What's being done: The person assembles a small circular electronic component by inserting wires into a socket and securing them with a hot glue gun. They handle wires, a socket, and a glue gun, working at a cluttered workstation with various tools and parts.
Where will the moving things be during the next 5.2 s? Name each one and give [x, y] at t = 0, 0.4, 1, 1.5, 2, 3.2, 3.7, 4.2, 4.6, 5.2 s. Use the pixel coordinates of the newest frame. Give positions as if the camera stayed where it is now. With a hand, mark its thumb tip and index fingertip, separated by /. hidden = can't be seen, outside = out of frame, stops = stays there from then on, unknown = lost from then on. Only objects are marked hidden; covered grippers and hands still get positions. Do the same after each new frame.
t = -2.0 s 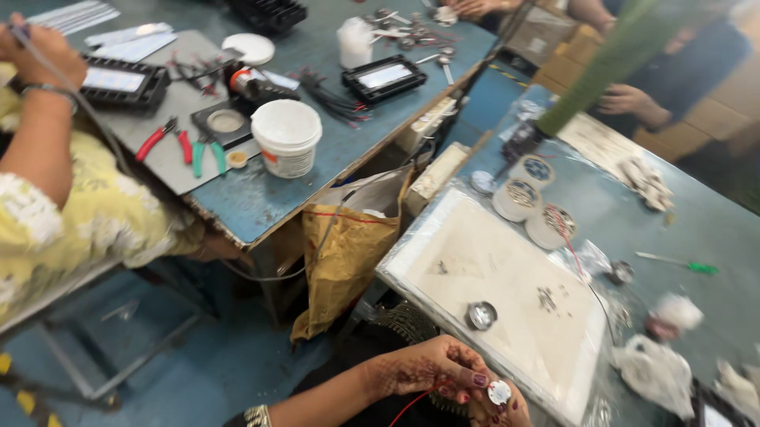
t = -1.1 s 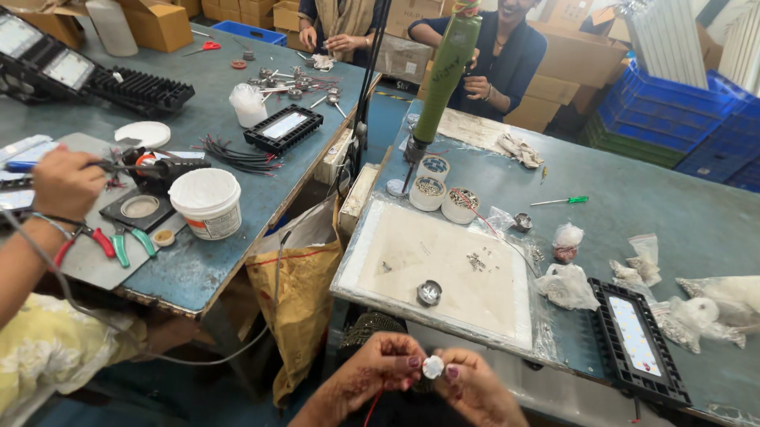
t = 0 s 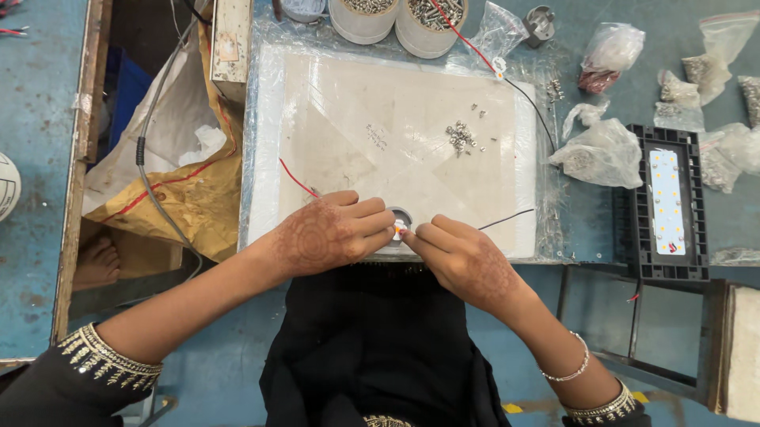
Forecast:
round white LED board with red and black wires: [399, 229] [395, 229] [386, 225] [382, 235] [384, 229] [383, 214] [384, 229] [382, 246] [386, 255] [386, 238]
small round metal housing: [398, 222] [396, 225] [388, 224] [386, 231] [385, 234] [385, 220] [385, 234] [383, 253] [387, 259] [390, 241]
left hand: [373, 238]/[377, 231] [382, 241]/[368, 240] [377, 253]/[375, 230] [379, 250]/[373, 233] [381, 252]/[375, 232] [379, 240]/[375, 230] [371, 243]/[371, 236] [355, 285]/[328, 239] [372, 279]/[376, 261] [382, 260]/[386, 239]
right hand: [420, 250]/[402, 232] [416, 249]/[397, 234] [412, 249]/[390, 234] [458, 262]/[445, 249] [406, 233]/[404, 223] [396, 224]/[392, 218] [392, 258]/[401, 205] [398, 268]/[372, 222] [403, 272]/[373, 233] [409, 251]/[377, 215]

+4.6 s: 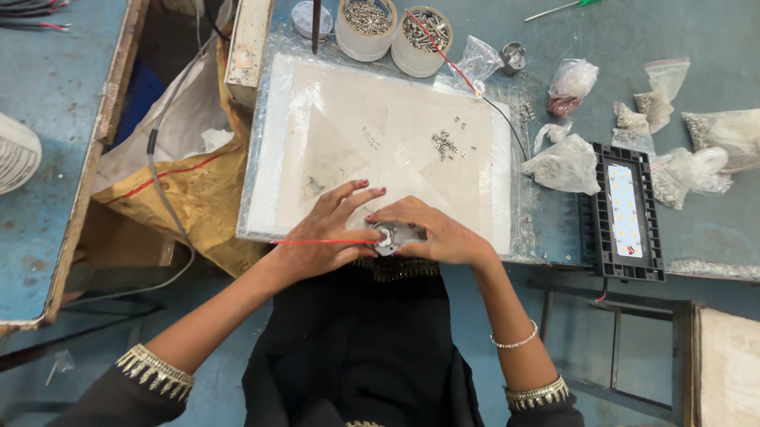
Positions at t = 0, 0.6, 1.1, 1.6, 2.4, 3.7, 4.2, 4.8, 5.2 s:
round white LED board with red and black wires: [384, 238] [384, 223] [388, 219] [389, 221] [389, 215] [384, 216] [387, 217] [381, 228] [377, 228]
small round metal housing: [385, 238] [386, 225] [389, 221] [390, 223] [390, 215] [386, 217] [389, 217] [383, 228] [379, 228]
left hand: [370, 260]/[375, 241] [380, 244]/[384, 224] [384, 243]/[386, 222] [383, 244]/[381, 223] [383, 217]/[381, 195] [380, 213]/[377, 200] [377, 203]/[378, 197] [367, 246]/[375, 232] [357, 246]/[370, 229]
right hand: [398, 256]/[373, 219] [403, 237]/[377, 202] [406, 237]/[382, 199] [404, 240]/[384, 199] [403, 234]/[388, 199] [394, 239]/[380, 197] [393, 237]/[379, 195] [383, 251]/[369, 208] [382, 251]/[367, 208]

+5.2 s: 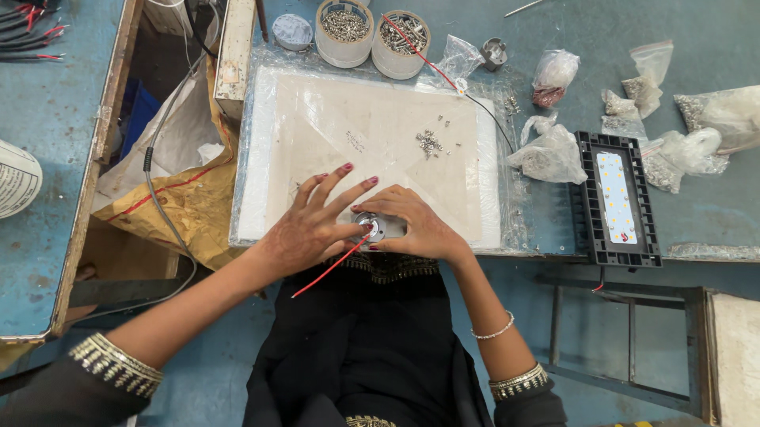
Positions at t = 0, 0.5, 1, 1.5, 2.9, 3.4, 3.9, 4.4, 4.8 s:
left hand: [351, 247]/[362, 229] [357, 251]/[364, 238] [361, 259]/[370, 237] [361, 256]/[373, 237] [363, 252]/[368, 232] [363, 254]/[371, 237] [353, 241]/[360, 212] [371, 243]/[365, 206] [369, 242]/[360, 208]
right hand: [376, 250]/[358, 209] [383, 249]/[364, 216] [387, 251]/[361, 227] [380, 251]/[365, 222] [385, 247]/[381, 217] [391, 246]/[381, 212] [385, 252]/[379, 221] [373, 256]/[370, 224] [374, 260]/[368, 226]

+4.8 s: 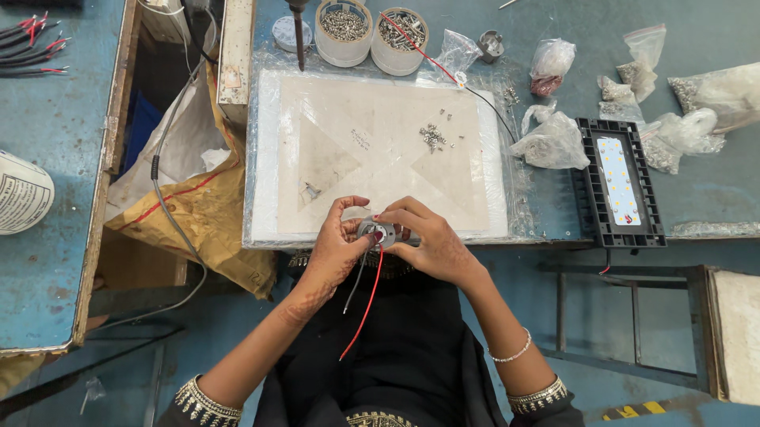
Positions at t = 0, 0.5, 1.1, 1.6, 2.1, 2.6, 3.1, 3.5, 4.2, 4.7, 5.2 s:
left hand: [378, 236]/[367, 203] [369, 243]/[362, 203] [370, 233]/[356, 203] [365, 227]/[362, 211] [370, 224]/[367, 207] [370, 229]/[359, 208] [365, 251]/[373, 228] [365, 246]/[374, 227] [361, 246]/[369, 228] [364, 247]/[371, 232] [371, 242]/[374, 224]
right hand: [385, 252]/[377, 219] [386, 258]/[377, 227] [384, 250]/[380, 228] [387, 246]/[380, 224] [387, 244]/[383, 226] [384, 245]/[386, 217] [384, 246]/[389, 215] [384, 245]/[390, 214] [385, 245]/[385, 219] [390, 245]/[386, 220] [522, 84]/[518, 82]

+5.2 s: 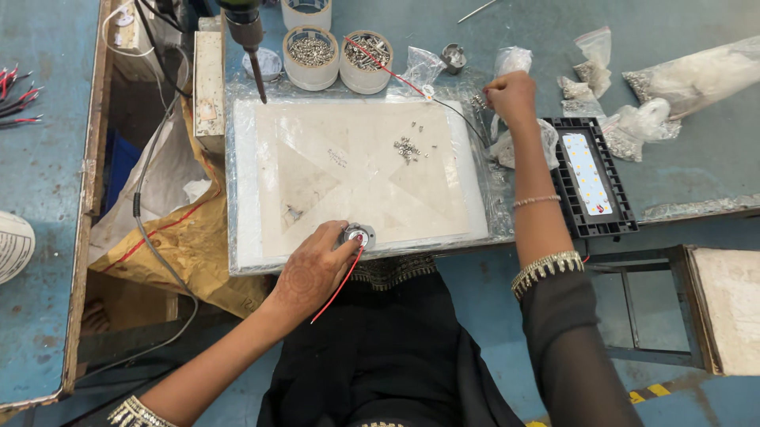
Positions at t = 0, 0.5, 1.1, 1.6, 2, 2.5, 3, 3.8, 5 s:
green electric screwdriver: [243, 21] [243, 21] [243, 21] [243, 21] [243, 21] [243, 21] [243, 21] [243, 21] outside
right hand: [489, 90]/[485, 88] [491, 105]/[491, 98] [398, 88]/[397, 86] [347, 108]/[345, 101] [348, 106]/[349, 106] [349, 102]/[352, 98] [311, 95]/[306, 98] [281, 68]/[287, 69] [285, 55]/outside

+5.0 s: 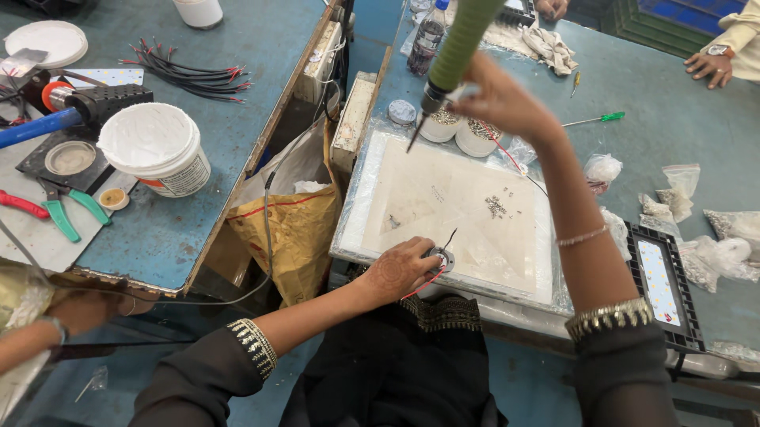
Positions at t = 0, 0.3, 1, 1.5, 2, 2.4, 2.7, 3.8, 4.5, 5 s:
green electric screwdriver: [461, 45] [500, 68] [607, 130] [590, 170] [569, 167] [563, 166] [563, 166] [543, 175] [538, 184] [568, 171]

